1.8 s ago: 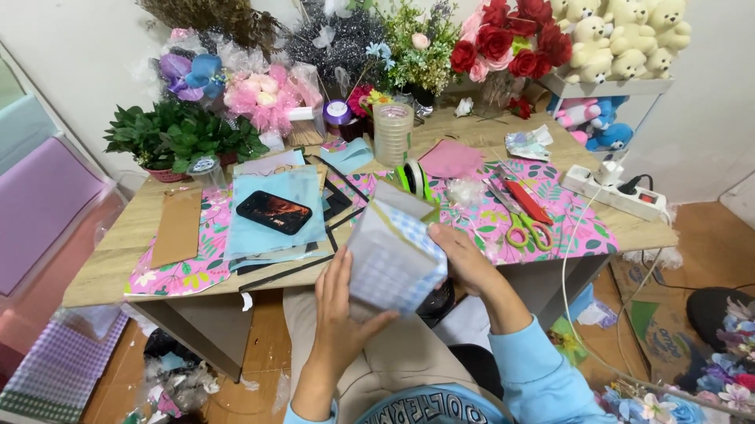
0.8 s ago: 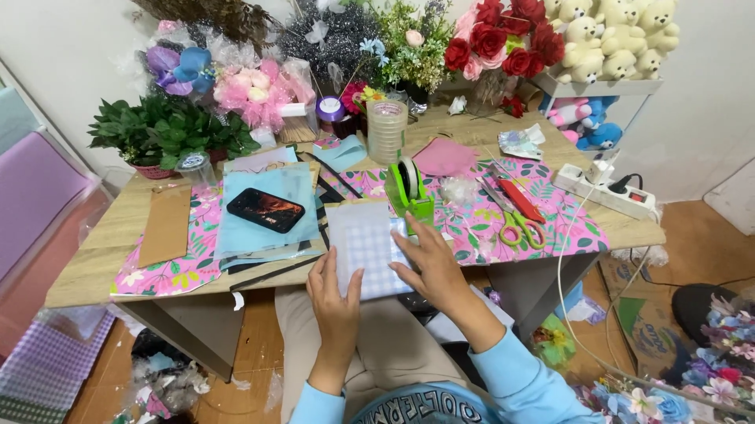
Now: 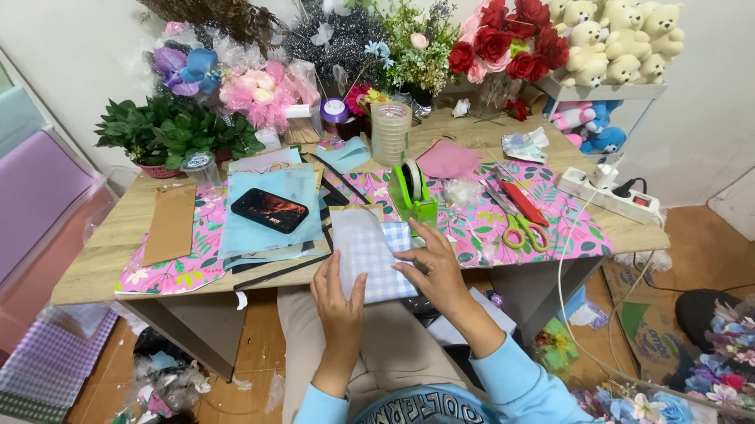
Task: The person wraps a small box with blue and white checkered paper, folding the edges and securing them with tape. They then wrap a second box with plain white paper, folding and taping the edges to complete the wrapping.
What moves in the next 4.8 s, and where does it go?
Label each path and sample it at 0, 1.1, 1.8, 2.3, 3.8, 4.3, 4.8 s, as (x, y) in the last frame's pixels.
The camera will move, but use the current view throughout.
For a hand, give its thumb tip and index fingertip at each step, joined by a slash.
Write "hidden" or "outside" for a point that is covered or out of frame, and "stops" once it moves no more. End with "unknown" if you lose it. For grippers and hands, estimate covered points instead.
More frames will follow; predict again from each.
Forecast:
blue and white checkered box: (381, 259) (382, 257) (378, 260) (380, 256) (376, 248) (378, 248) (379, 243)
white paper sheet with gold edge: (360, 252) (371, 251) (371, 252) (372, 254) (366, 243) (367, 228) (367, 233)
left hand: (362, 276)/(337, 254) (367, 222)/(368, 226) (372, 222)/(368, 225) (371, 220)/(369, 220) (361, 193)/(361, 199) (378, 259)/(361, 225) (374, 252)/(367, 233)
right hand: (396, 266)/(394, 255) (397, 258)/(392, 243) (389, 257)/(391, 254) (390, 293)/(395, 290) (397, 273)/(390, 253) (397, 256)/(395, 241) (404, 251)/(408, 216)

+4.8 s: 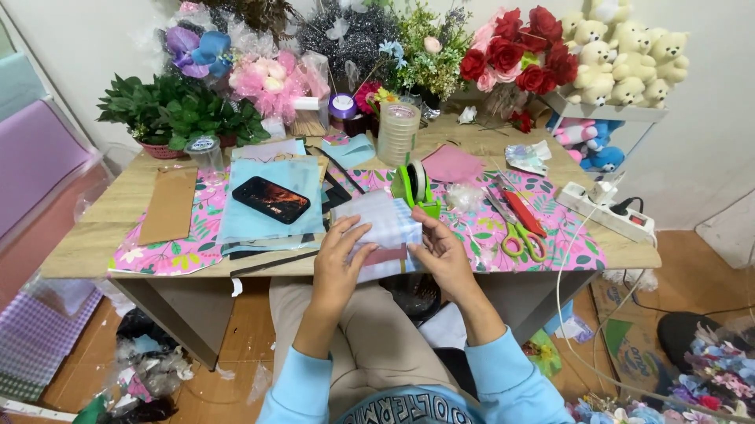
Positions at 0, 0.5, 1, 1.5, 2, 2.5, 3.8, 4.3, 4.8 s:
white paper sheet with gold edge: (370, 226) (380, 226) (367, 216) (357, 222) (358, 226) (361, 225) (361, 227) (351, 220) (351, 215)
left hand: (376, 245)/(371, 225) (379, 237)/(375, 217) (386, 235)/(377, 217) (387, 258)/(381, 239) (388, 261)/(382, 242) (384, 267)/(384, 244) (384, 271)/(379, 245) (366, 257)/(358, 233) (351, 237)/(343, 211)
right hand: (406, 247)/(412, 213) (402, 244)/(421, 202) (399, 247)/(409, 230) (409, 248)/(410, 250) (406, 254)/(407, 253) (410, 260)/(406, 248) (417, 261)/(414, 262) (473, 201)/(477, 200) (469, 206)/(468, 198)

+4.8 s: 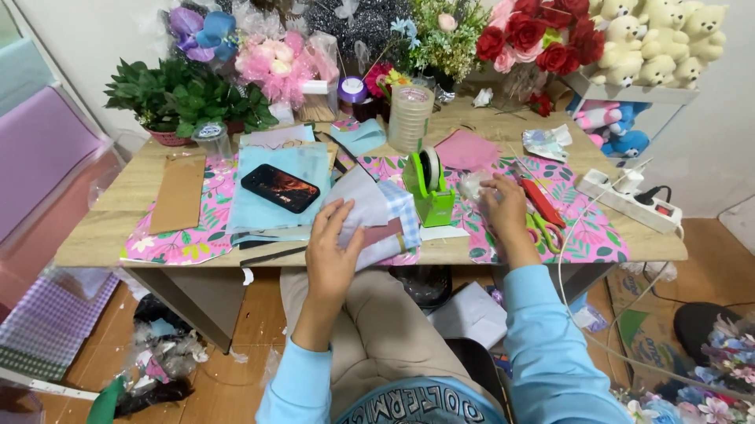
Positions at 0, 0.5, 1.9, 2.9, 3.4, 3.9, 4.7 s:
white paper sheet with gold edge: (360, 205) (359, 206) (360, 217) stops
left hand: (360, 227)/(351, 201) (365, 228)/(347, 194) (370, 276)/(361, 259) (373, 272)/(372, 263) (368, 275)/(370, 275) (360, 274)/(366, 275) (375, 280)/(371, 247)
right hand: (482, 194)/(482, 186) (468, 203)/(500, 166) (372, 272)/(378, 259) (378, 255)/(375, 250) (375, 253)/(371, 250) (375, 277)/(377, 267) (376, 290)/(382, 287)

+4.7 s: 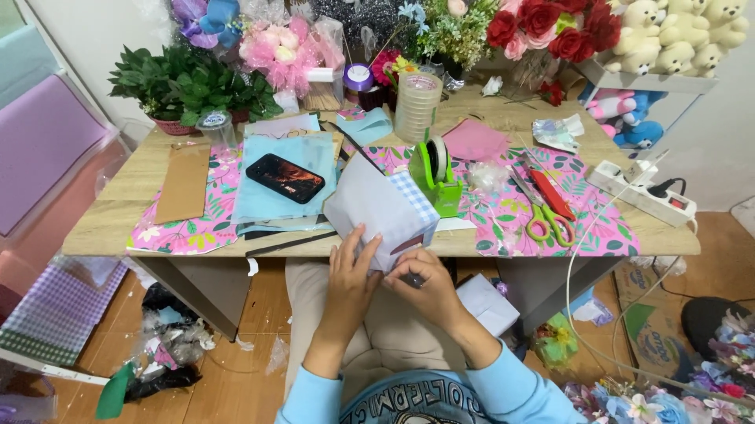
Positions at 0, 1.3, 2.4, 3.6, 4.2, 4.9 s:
blue and white checkered box: (394, 217) (392, 217) (395, 210) (383, 202) stops
white paper sheet with gold edge: (372, 212) (364, 215) (367, 218) (343, 212) (336, 210) (337, 220)
left hand: (383, 271)/(380, 237) (364, 273)/(316, 245) (351, 266)/(333, 240) (370, 262)/(339, 238) (384, 266)/(381, 268) (390, 269)/(387, 272)
right hand: (384, 281)/(390, 278) (495, 172)/(524, 160) (406, 256)/(411, 249) (388, 285)/(388, 269) (387, 272)/(386, 255) (399, 276)/(397, 274)

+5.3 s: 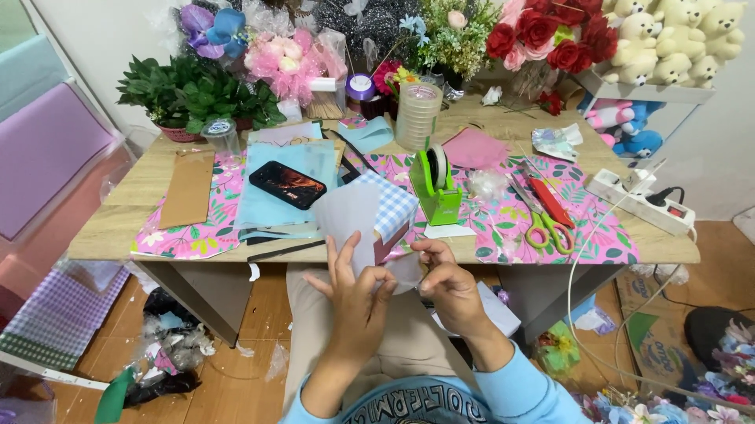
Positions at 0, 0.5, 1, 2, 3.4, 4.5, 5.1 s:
white paper sheet with gold edge: (349, 220) (359, 272) (351, 272) (394, 280) (377, 296) (363, 249) (333, 328)
left hand: (388, 279)/(394, 287) (312, 252)/(321, 260) (297, 256)/(306, 258) (364, 290)/(359, 260) (356, 286)/(359, 291) (331, 261)/(343, 262) (296, 346)/(300, 348)
right hand: (423, 285)/(426, 293) (494, 169)/(494, 174) (495, 173)/(517, 154) (410, 249)/(410, 251) (383, 288)/(384, 254) (438, 301)/(427, 311) (484, 181)/(492, 184)

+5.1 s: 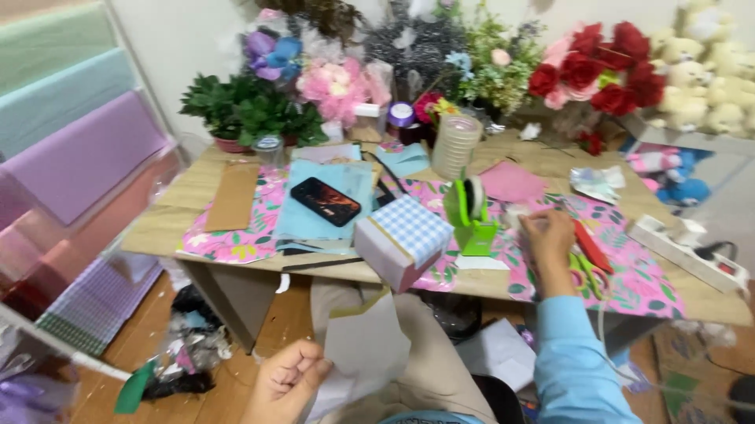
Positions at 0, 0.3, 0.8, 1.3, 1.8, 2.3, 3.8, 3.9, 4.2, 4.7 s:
blue and white checkered box: (403, 240) (403, 240) (396, 209) (413, 165) (413, 165) (413, 165) (413, 165) (413, 165) (413, 165) (413, 178)
white paper sheet with gold edge: (363, 349) (334, 362) (293, 268) (327, 211) (321, 195) (292, 212) (329, 207) (327, 206) (333, 209) (333, 209)
left hand: (326, 362)/(330, 365) (292, 352)/(308, 355) (247, 263)/(259, 265) (286, 189)/(299, 186) (284, 197)/(277, 183) (254, 215)/(231, 196) (301, 213)/(288, 194) (301, 211)/(290, 195) (285, 210)/(284, 202) (284, 215)/(284, 206)
right hand: (521, 215)/(530, 220) (537, 200)/(562, 187) (412, 262)/(388, 217) (404, 142)/(361, 165) (362, 145)/(368, 142) (327, 229)/(328, 173) (327, 226)/(325, 189) (326, 232)/(326, 194) (386, 164)/(392, 153) (395, 196)/(428, 172)

